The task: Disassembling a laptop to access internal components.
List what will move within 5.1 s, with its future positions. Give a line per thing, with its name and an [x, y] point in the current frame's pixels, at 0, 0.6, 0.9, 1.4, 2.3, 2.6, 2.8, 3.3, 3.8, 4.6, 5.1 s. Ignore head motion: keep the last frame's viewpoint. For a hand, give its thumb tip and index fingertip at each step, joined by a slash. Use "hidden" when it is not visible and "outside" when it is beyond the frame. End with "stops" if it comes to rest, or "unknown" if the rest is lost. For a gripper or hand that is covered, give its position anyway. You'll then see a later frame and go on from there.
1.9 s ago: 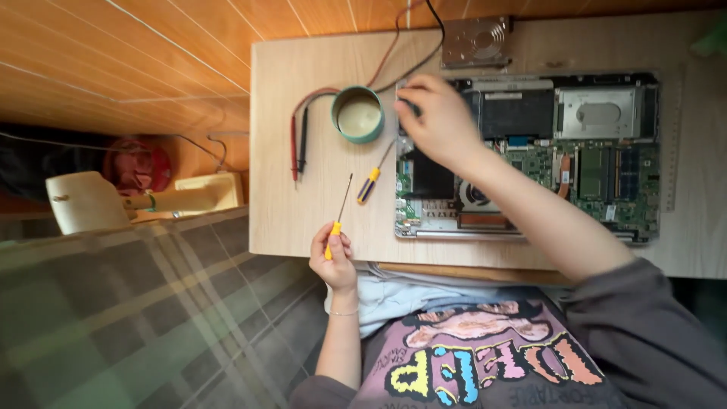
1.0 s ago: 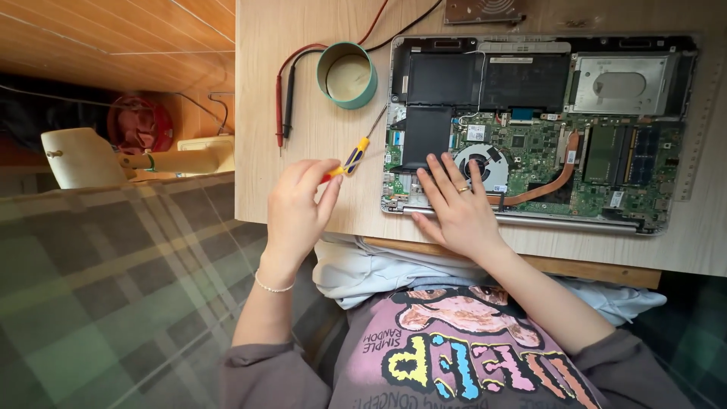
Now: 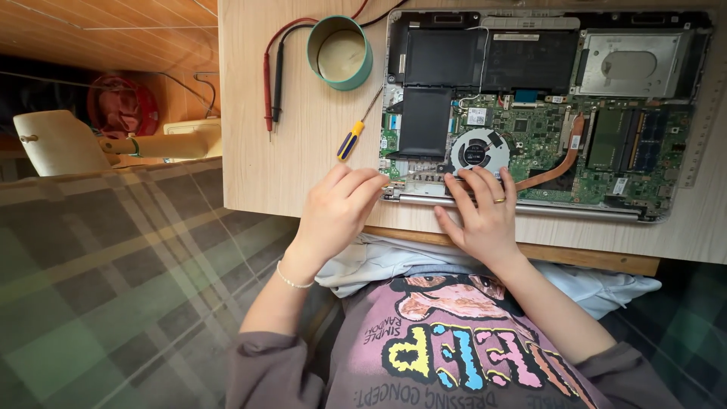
yellow and red screwdriver: [386, 185] [422, 169] hidden hidden hidden hidden hidden hidden hidden hidden hidden
left hand: [377, 193]/[384, 177] [397, 193]/[407, 173] [435, 205]/[432, 190] [446, 185]/[450, 166] [451, 183]/[451, 169] [448, 182]/[449, 169] [448, 182]/[446, 173] [449, 186]/[453, 173] [453, 178]/[454, 165] [447, 178]/[445, 170] [445, 177]/[446, 166]

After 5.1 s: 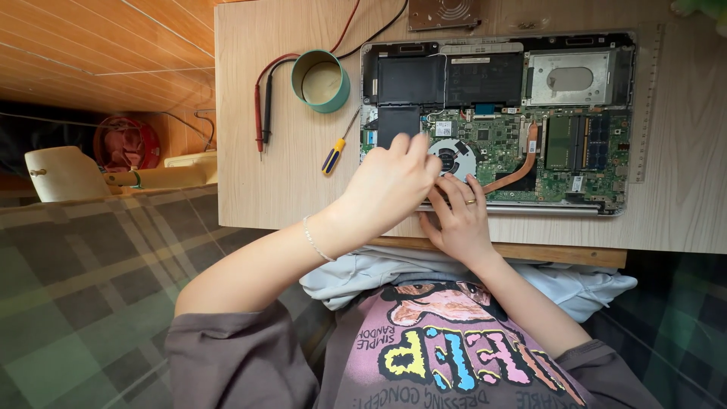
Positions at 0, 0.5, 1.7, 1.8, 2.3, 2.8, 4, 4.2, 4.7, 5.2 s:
yellow and red screwdriver: hidden hidden [286, 125] [280, 119] [393, 161] [447, 150] hidden hidden hidden hidden
left hand: [418, 181]/[418, 171] [417, 170]/[392, 174] [281, 134]/[275, 127] [278, 135]/[273, 126] [389, 167]/[386, 151] [437, 170]/[456, 146] [496, 176]/[491, 170] [525, 165]/[534, 148] [527, 162]/[527, 149] [512, 171]/[506, 166]
right hand: [424, 215]/[429, 188] [424, 214]/[424, 186] [423, 214]/[423, 186] [424, 214]/[424, 186] [433, 216]/[440, 184] [434, 215]/[448, 183] [429, 223]/[447, 193] [427, 221]/[448, 185] stops

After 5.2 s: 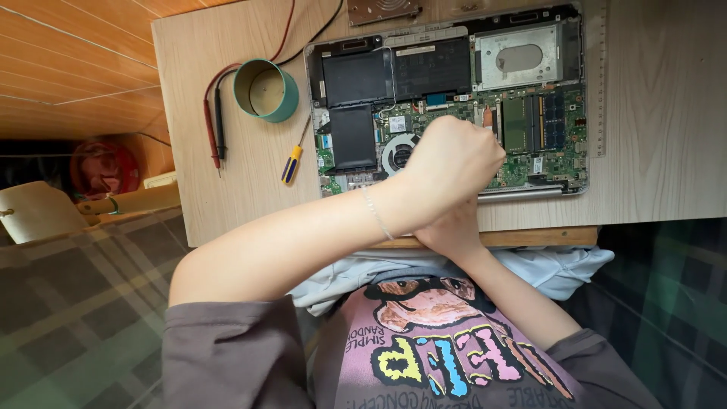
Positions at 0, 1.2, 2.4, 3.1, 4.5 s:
left hand: [477, 161]/[470, 156] [472, 146]/[466, 136] [460, 152]/[460, 141] [472, 139]/[461, 133] [394, 161]/[393, 155]

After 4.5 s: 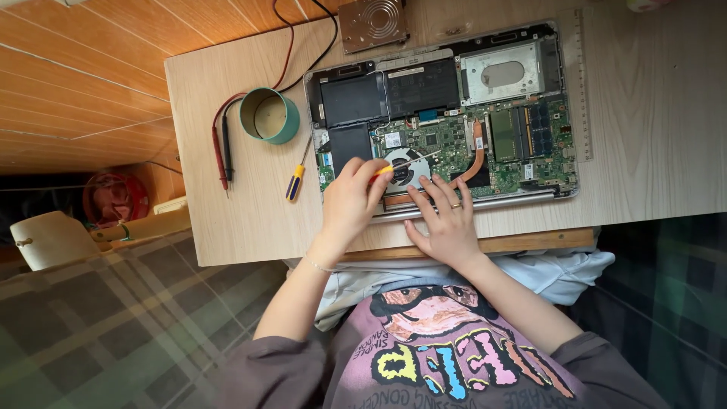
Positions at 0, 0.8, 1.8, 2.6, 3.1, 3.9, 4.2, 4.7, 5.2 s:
yellow and red screwdriver: [395, 167] [391, 179] [394, 178] [250, 168] [290, 201] [326, 220] [334, 219] [369, 194] [356, 195]
left hand: [387, 173]/[387, 167] [386, 186]/[383, 178] [389, 185]/[385, 177] [246, 174]/[243, 173] [294, 207]/[288, 200] [333, 225]/[329, 222] [341, 221]/[344, 219] [372, 205]/[373, 206] [361, 203]/[371, 211]
right hand: [408, 220]/[411, 188] [408, 221]/[411, 188] [408, 221]/[412, 188] [408, 223]/[410, 191] [432, 219]/[440, 186] [445, 200]/[449, 186] [450, 173]/[451, 163] stops

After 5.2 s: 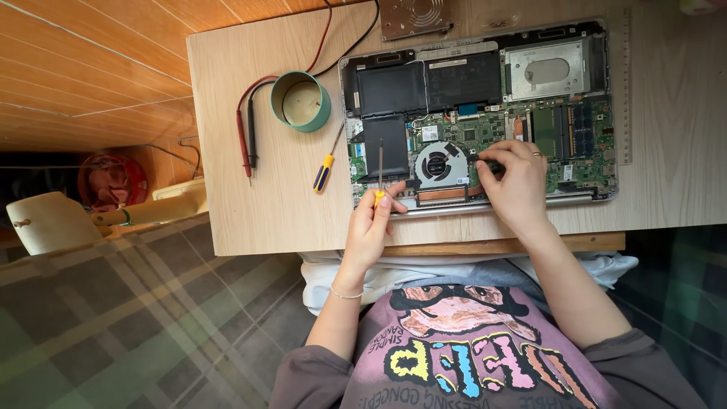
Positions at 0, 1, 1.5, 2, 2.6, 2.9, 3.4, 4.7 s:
yellow and red screwdriver: [381, 187] [385, 184] [417, 193] [451, 202] [471, 155] [480, 153] hidden hidden
left hand: [386, 197]/[395, 205] [391, 195]/[397, 197] [411, 204]/[412, 188] [443, 210]/[449, 191] [461, 174]/[483, 148] [471, 173]/[484, 152] [490, 175]/[495, 162] [535, 161]/[536, 150]
right hand: [479, 165]/[482, 158] [489, 189]/[491, 170] [546, 181]/[546, 168] [501, 199]/[501, 175] [504, 194]/[501, 173] [509, 192]/[503, 174] [512, 192]/[506, 175] [508, 195]/[512, 189]

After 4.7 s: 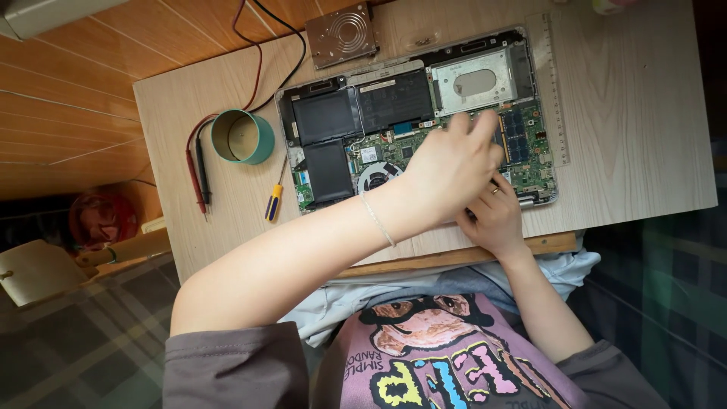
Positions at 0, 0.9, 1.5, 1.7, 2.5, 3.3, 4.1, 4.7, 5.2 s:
yellow and red screwdriver: hidden hidden hidden hidden hidden hidden [378, 179] [218, 203] [284, 181]
left hand: [470, 168]/[470, 158] [475, 162]/[471, 155] [472, 162]/[468, 155] [469, 162]/[465, 156] [464, 163]/[460, 162] [451, 164]/[448, 164] [362, 170]/[357, 171] [214, 211]/[211, 209] [280, 189]/[275, 181]
right hand: [458, 201]/[460, 195] [456, 199]/[460, 194] [458, 199]/[461, 193] [458, 198]/[459, 191] [458, 197]/[461, 193] [458, 195]/[454, 187] [458, 196]/[450, 183] stops

